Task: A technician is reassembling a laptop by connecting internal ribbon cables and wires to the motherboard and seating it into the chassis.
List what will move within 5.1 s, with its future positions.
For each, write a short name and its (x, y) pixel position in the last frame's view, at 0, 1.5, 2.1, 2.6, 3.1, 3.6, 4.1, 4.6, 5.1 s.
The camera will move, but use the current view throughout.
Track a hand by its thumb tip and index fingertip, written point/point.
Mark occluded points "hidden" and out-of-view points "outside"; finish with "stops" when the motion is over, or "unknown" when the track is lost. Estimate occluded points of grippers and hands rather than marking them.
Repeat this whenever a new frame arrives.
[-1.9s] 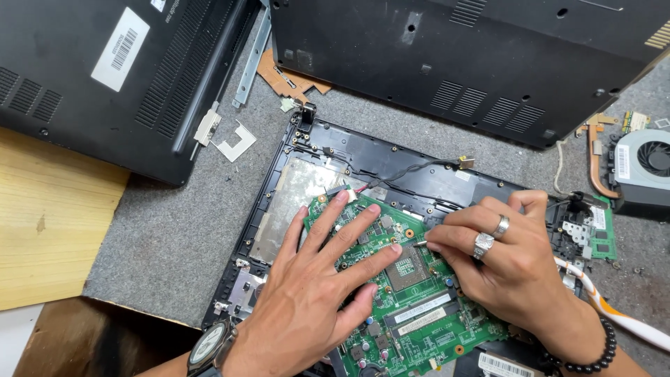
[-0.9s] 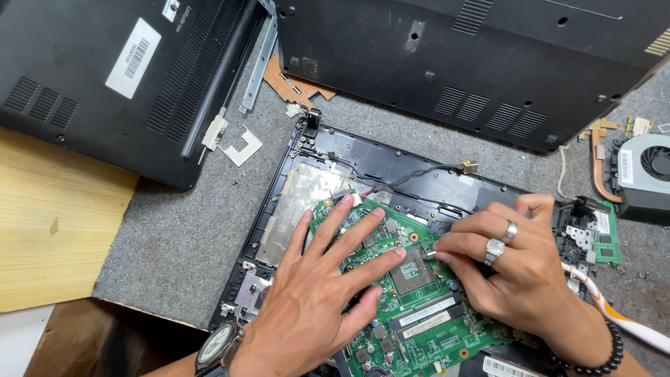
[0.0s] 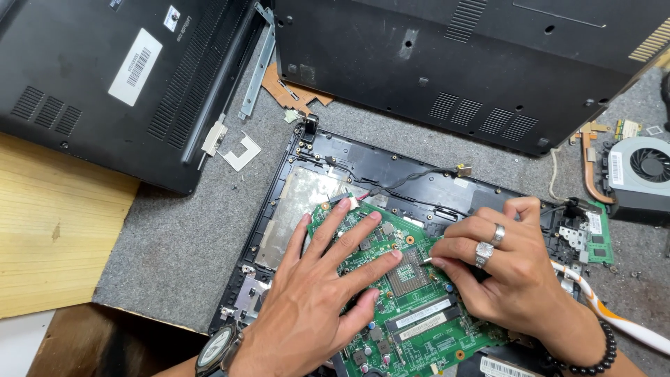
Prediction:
thin metal pick tool: (427, 261) (426, 257) (430, 261) (426, 258) (420, 249) (426, 272) (426, 261) (423, 256) (419, 250)
right hand: (431, 249)/(432, 258) (428, 248)/(430, 255) (433, 247)/(435, 260) (427, 247)/(432, 256) (426, 242)/(427, 246) (426, 264)/(434, 267) (426, 251)/(436, 258) (425, 250)/(431, 250) (424, 246)/(438, 248)

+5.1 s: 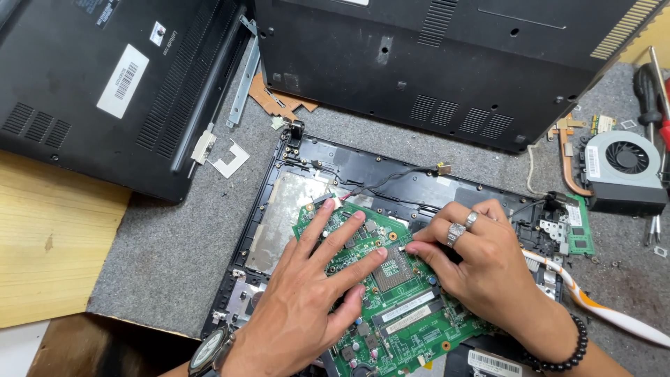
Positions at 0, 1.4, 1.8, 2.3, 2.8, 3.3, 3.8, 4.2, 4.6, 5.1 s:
thin metal pick tool: (403, 248) (403, 249) (401, 250) (400, 249) (401, 248) (409, 267) (411, 269) (495, 223) (488, 221) (494, 225)
right hand: (408, 244)/(421, 245) (405, 244)/(417, 248) (407, 246)/(419, 248) (407, 243)/(420, 247) (406, 243)/(426, 246) (412, 254)/(423, 261) (415, 255)/(427, 268) (419, 252)/(435, 267) (422, 256)/(438, 272) (421, 267)/(429, 278)

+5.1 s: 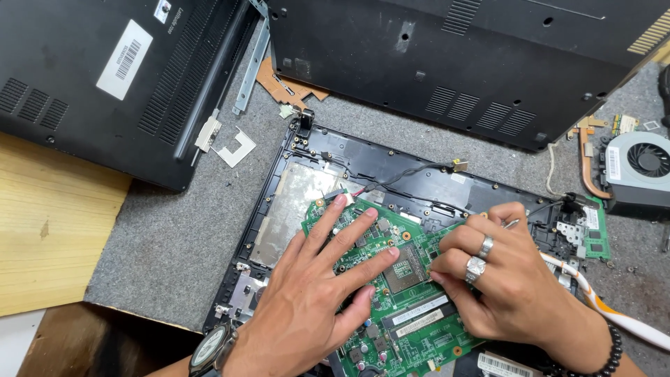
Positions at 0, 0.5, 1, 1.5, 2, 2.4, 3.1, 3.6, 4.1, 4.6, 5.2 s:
thin metal pick tool: (512, 224) (521, 228) (524, 233) (519, 235) (515, 238) (519, 237) (525, 237) (520, 236) (519, 237) (515, 237) (508, 241)
right hand: (432, 265)/(441, 276) (430, 267)/(446, 274) (431, 268)/(445, 277) (426, 271)/(441, 278) (420, 276)/(435, 283) (426, 269)/(441, 278) (428, 270)/(445, 280) (423, 272)/(442, 281) (423, 273)/(442, 279) (420, 271)/(448, 284) (414, 278)/(432, 288)

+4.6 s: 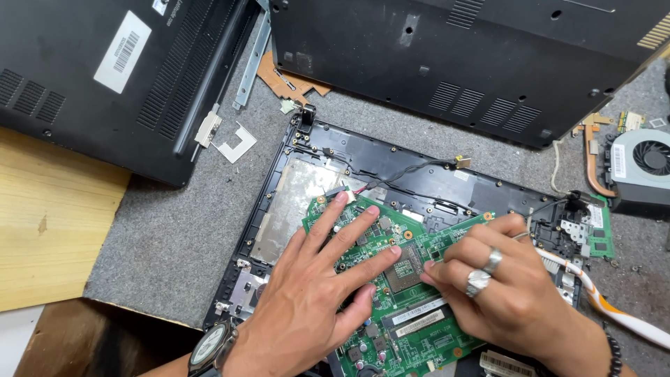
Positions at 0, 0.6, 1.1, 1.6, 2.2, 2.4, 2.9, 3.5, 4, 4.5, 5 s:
thin metal pick tool: (519, 236) (512, 240) (515, 240) (524, 237) (517, 236) (515, 239) (512, 241) (521, 235) (520, 240) (440, 277) (436, 278)
right hand: (423, 269)/(451, 283) (416, 277)/(435, 287) (418, 275)/(441, 287) (424, 271)/(447, 283) (423, 267)/(450, 282) (422, 269)/(442, 280) (417, 273)/(445, 287) (426, 269)/(450, 279) (425, 274)/(435, 277) (449, 280)/(454, 275) (473, 268)/(445, 274)

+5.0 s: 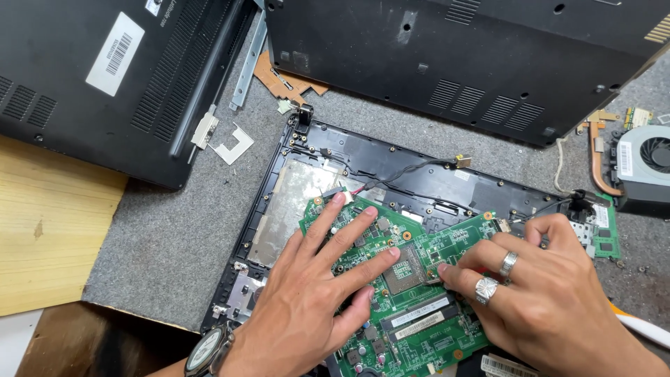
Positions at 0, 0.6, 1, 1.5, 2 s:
right hand: (472, 270)/(444, 275) (450, 275)/(445, 282) (445, 276)/(454, 279) (440, 279)/(462, 285) (454, 282)/(446, 286)

